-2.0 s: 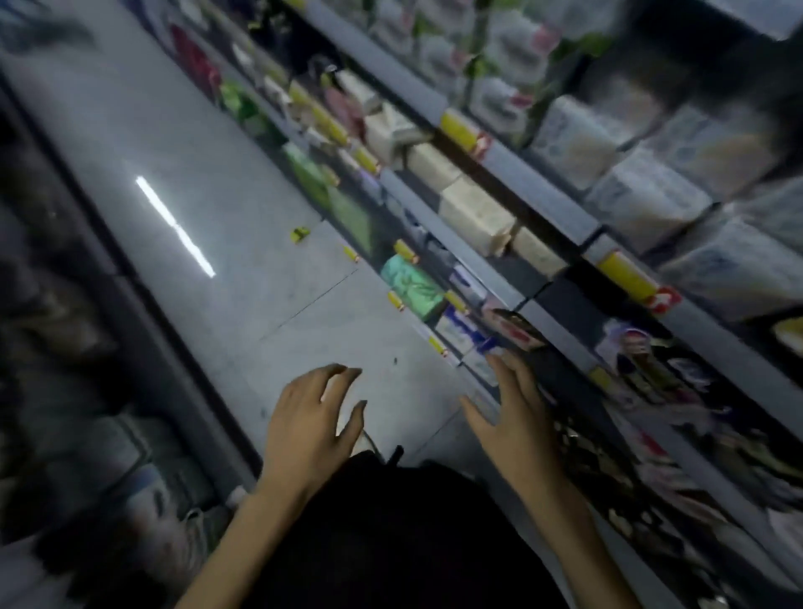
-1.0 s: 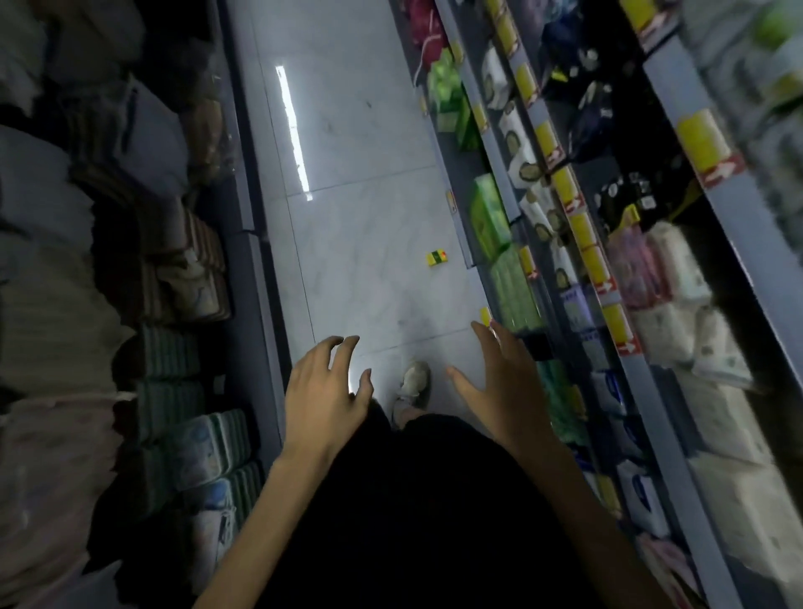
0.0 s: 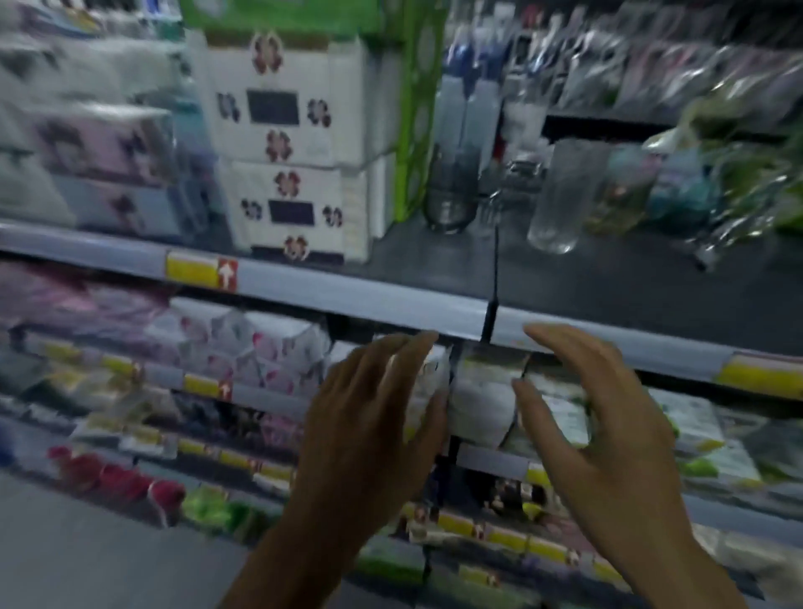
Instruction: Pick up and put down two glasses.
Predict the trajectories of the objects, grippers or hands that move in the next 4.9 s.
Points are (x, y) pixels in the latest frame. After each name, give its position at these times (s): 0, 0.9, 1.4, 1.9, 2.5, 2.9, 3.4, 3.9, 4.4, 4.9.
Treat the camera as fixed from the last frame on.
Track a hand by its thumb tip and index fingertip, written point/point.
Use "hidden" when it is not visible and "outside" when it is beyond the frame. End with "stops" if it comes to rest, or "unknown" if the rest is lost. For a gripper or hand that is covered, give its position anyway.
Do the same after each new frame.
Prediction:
smoky grey rounded tumbler: (452, 188) (469, 152) (474, 151) (623, 243) hidden hidden outside outside outside outside
tall clear textured glass: (565, 196) (569, 167) (611, 165) outside hidden hidden hidden outside outside outside
left hand: (438, 387)/(426, 334) (479, 185)/(464, 149) (488, 183)/(463, 177) (607, 264)/(559, 181) unknown
right hand: (519, 388)/(523, 328) (539, 184)/(590, 159) (578, 177)/(650, 158) outside unknown

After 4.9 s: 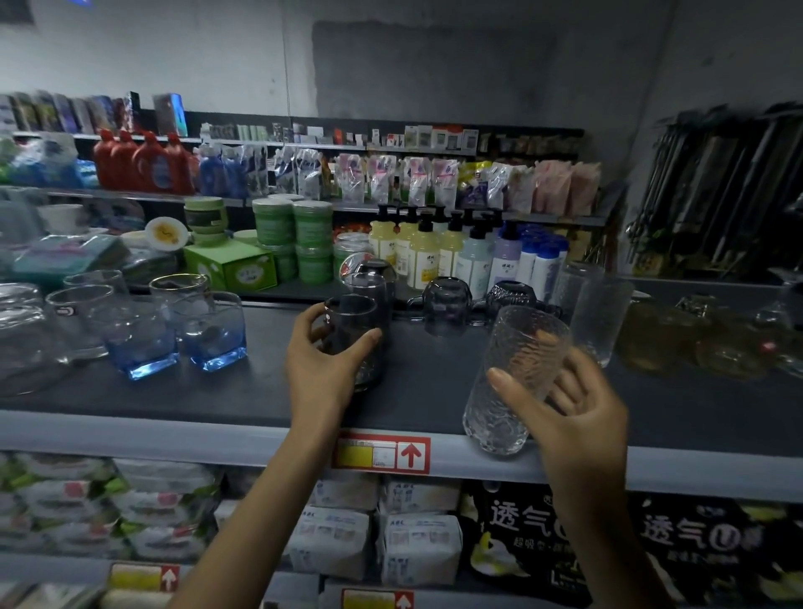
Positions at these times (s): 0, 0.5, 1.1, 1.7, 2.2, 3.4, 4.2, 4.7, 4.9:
tall clear textured glass: (516, 379) (559, 386) (650, 359) (628, 354) (623, 345) stops
left hand: (376, 328)/(331, 302) (441, 384)/(407, 333) (681, 395)/(631, 335) (666, 384)/(603, 337) (626, 397)/(591, 346) unknown
right hand: (496, 385)/(528, 339) (557, 396)/(577, 336) (657, 357)/(667, 318) (626, 350)/(648, 322) (685, 401)/(725, 358) outside outside outside outside

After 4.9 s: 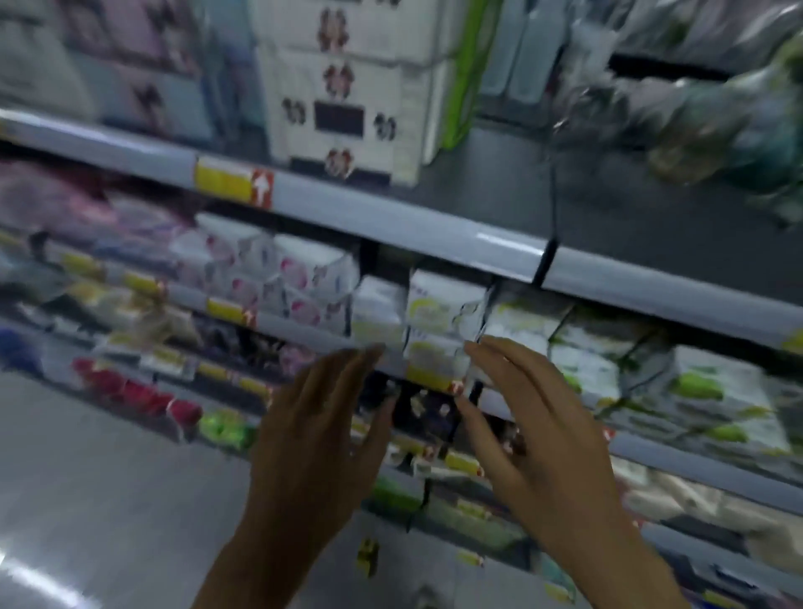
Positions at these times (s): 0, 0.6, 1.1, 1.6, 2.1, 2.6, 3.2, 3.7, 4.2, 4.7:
grey-tinted glass mug: (587, 116) (587, 116) (607, 108) (602, 79) (611, 58) (598, 63) (726, 100) outside hidden hidden
amber ribbed glass mug: (689, 144) (689, 144) (696, 129) (676, 131) (666, 135) (662, 137) outside hidden hidden hidden
left hand: (387, 401)/(374, 350) (624, 139)/(634, 54) (616, 142)/(636, 57) (638, 68)/(591, 64) (627, 28)/(614, 38) (628, 51)/(607, 59) (775, 100)/(733, 70) outside unknown
right hand: (464, 403)/(466, 344) (689, 124)/(735, 74) (678, 144)/(703, 123) (640, 146)/(702, 99) (627, 141)/(698, 94) (643, 137)/(697, 107) outside unknown

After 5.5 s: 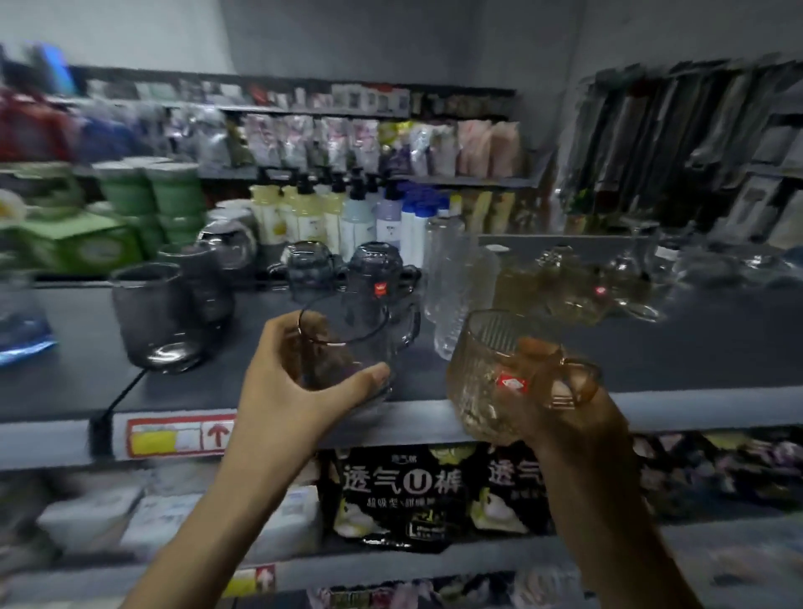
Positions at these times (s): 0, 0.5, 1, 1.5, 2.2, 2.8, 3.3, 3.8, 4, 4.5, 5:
grey-tinted glass mug: (348, 348) (286, 316) (301, 293) stops
amber ribbed glass mug: (502, 375) (443, 340) (443, 331) (448, 342) (504, 357) (686, 347) (642, 318) (627, 322) (634, 323) (638, 325) (667, 325)
left hand: (387, 379)/(331, 330) (326, 320)/(272, 303) (329, 298)/(280, 282) (325, 298)/(276, 282) (425, 349)/(390, 299) (706, 402)/(666, 319) (650, 354)/(617, 288) (620, 352)/(591, 301) (641, 352)/(602, 294) (640, 353)/(599, 299) (647, 353)/(617, 298)
right hand: (489, 397)/(505, 356) (441, 366)/(445, 321) (439, 357)/(444, 308) (428, 384)/(452, 321) (515, 387)/(515, 334) (705, 382)/(690, 332) (646, 334)/(654, 291) (639, 328)/(644, 301) (650, 317)/(639, 293) (646, 330)/(655, 300) (723, 322)/(752, 276)

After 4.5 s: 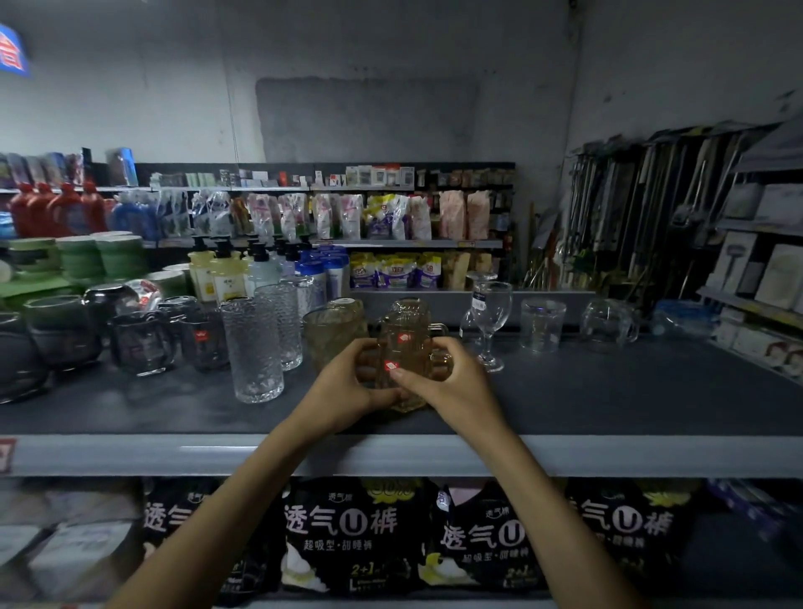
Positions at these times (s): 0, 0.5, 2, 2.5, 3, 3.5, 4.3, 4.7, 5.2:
left hand: (406, 398)/(386, 346) (375, 396)/(360, 343) unknown
right hand: (393, 374)/(417, 347) (427, 365)/(458, 322) outside outside outside outside outside outside outside

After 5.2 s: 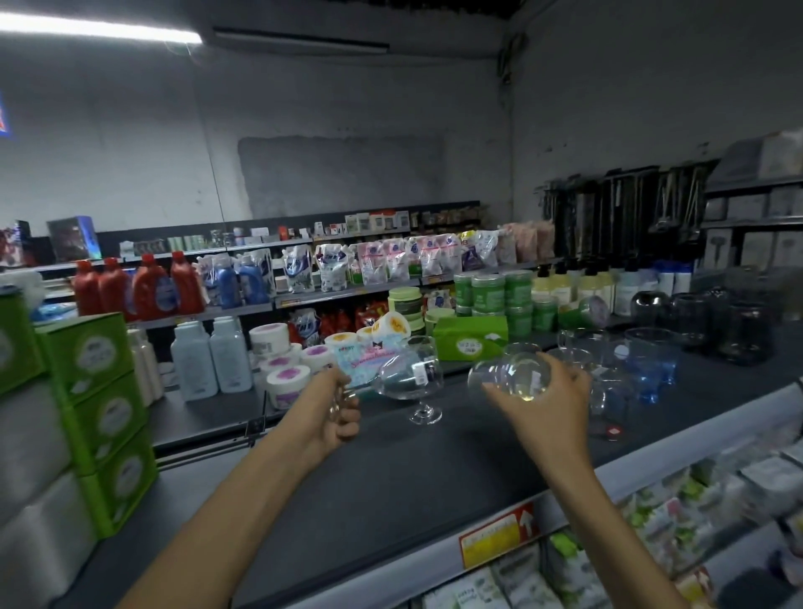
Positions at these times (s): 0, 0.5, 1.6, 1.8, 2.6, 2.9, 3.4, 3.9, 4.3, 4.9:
clear stemmed wine glass: (386, 380) (405, 402) (618, 429) (792, 452) outside outside outside outside outside outside
short clear glass with red sticker: (521, 375) (498, 383) (800, 456) outside outside outside outside outside outside outside
left hand: (353, 387)/(353, 386) (377, 423)/(366, 419) (640, 489)/(641, 477) outside outside outside outside outside outside outside
right hand: (481, 385)/(529, 358) (525, 369)/(493, 378) outside/(797, 441) outside outside outside outside outside outside outside

